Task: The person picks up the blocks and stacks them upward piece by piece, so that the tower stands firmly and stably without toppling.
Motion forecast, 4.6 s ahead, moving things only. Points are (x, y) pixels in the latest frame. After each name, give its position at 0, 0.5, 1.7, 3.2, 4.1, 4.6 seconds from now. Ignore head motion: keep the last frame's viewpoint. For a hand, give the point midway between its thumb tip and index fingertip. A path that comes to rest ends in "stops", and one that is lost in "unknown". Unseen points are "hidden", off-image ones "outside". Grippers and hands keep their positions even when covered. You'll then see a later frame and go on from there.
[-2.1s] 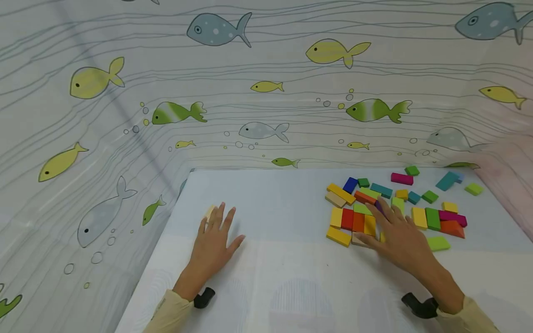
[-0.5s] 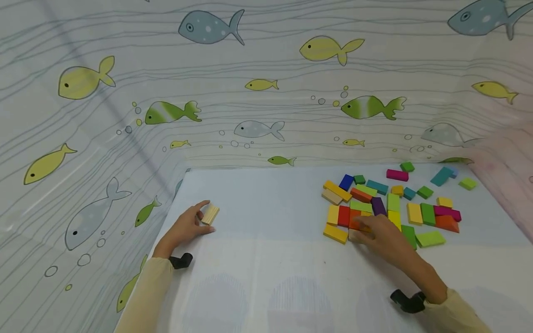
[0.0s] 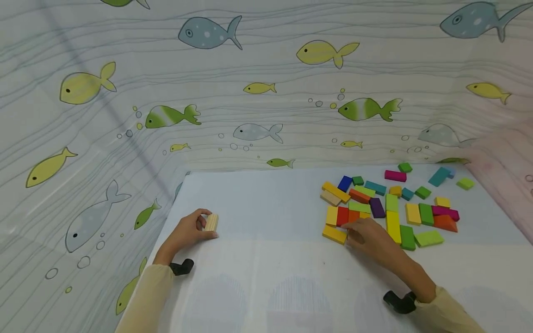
striped natural wood block: (212, 223) (238, 233) (271, 242) (268, 243) stops
golden yellow block: (334, 234) (332, 236) (283, 241) (277, 243) stops
pale yellow block: (331, 216) (331, 216) (331, 216) (331, 215) (303, 235) (286, 242)
left hand: (209, 225) (236, 236) (270, 247) stops
right hand: (341, 237) (333, 241) (275, 247) (325, 219) (298, 238) (282, 246)

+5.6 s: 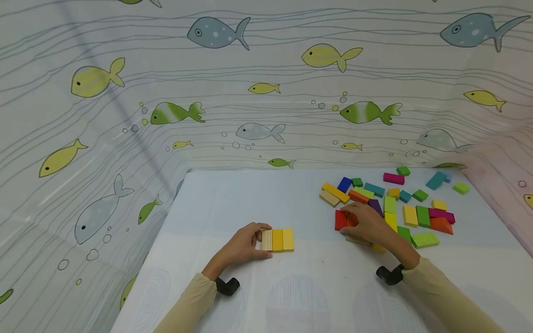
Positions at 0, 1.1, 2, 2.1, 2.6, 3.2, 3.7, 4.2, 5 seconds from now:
red block: (341, 220) (298, 238) stops
light natural wood block: (329, 198) (329, 198) (329, 199) (328, 199) (312, 205) (274, 222) stops
right hand: (336, 222) (292, 240) (327, 203) (328, 204) (311, 208) (273, 225) (272, 225) (311, 219) (357, 242)

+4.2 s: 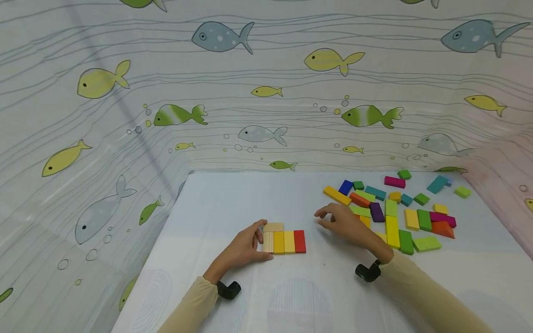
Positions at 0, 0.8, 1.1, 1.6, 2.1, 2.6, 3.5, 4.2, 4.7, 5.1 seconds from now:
tan natural wood block: (359, 240) (359, 240) (359, 241) (351, 234) (320, 221) (298, 223) (293, 226) stops
right hand: (312, 221) (358, 245) (360, 247) (352, 238) (321, 225) (296, 225) (304, 209) (356, 223) (357, 231) (357, 234)

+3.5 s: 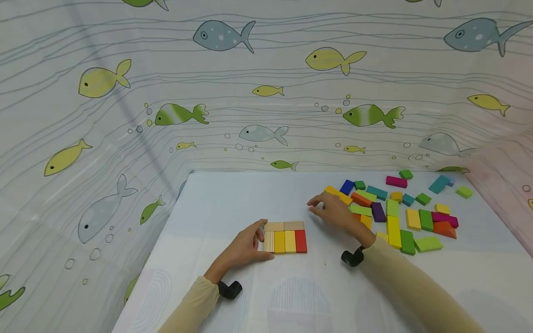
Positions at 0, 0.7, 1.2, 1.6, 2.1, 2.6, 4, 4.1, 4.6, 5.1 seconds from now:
golden yellow block: (366, 222) (366, 226) (366, 228) (368, 230) (368, 226) (329, 238) (275, 258) stops
right hand: (305, 209) (357, 223) (358, 231) (358, 234) (367, 235) (329, 242) (277, 259) (280, 252) (339, 213) (347, 230)

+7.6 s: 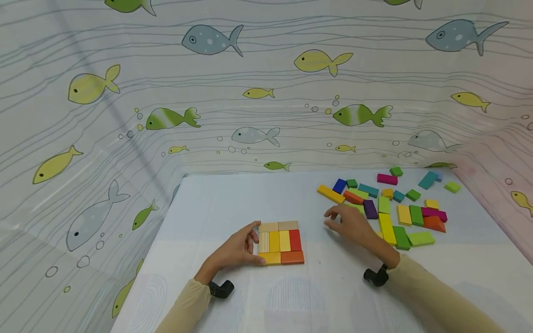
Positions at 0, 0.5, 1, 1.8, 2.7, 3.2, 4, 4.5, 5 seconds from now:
light green block: (356, 207) (351, 208) (347, 213) (340, 212) (282, 233) (269, 238) stops
right hand: (321, 223) (349, 211) (344, 217) (336, 214) (275, 238) (263, 242) (326, 238) (371, 243) (371, 247)

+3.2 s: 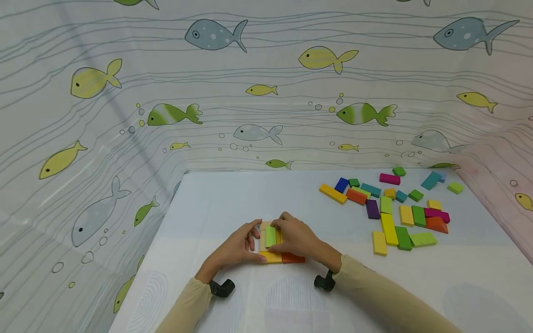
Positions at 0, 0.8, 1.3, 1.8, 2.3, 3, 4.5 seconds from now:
pale yellow block: (380, 243) (380, 243) (380, 243) (379, 243) (374, 241) (315, 235) (292, 238)
right hand: (265, 240) (328, 237) (373, 243) (373, 247) (367, 245) (308, 238) (332, 198)

